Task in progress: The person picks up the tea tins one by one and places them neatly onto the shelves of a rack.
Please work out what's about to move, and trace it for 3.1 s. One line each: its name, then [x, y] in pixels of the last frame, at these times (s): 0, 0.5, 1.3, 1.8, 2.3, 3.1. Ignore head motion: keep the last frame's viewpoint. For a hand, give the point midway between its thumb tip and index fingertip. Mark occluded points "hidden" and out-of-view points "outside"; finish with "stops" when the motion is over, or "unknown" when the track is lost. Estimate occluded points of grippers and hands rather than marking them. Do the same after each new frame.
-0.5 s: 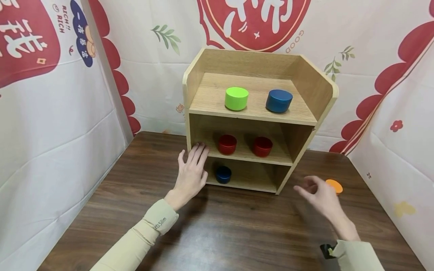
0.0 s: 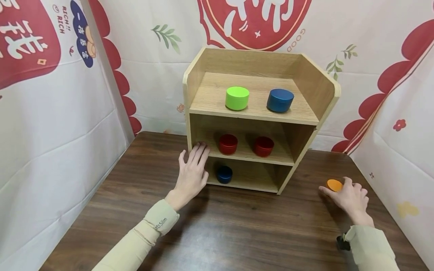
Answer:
orange round tea tin: [334, 187] [334, 187] [325, 186] [317, 184] [304, 191] hidden
right hand: [340, 183] [341, 185] [332, 184] [322, 184] [308, 191] unknown

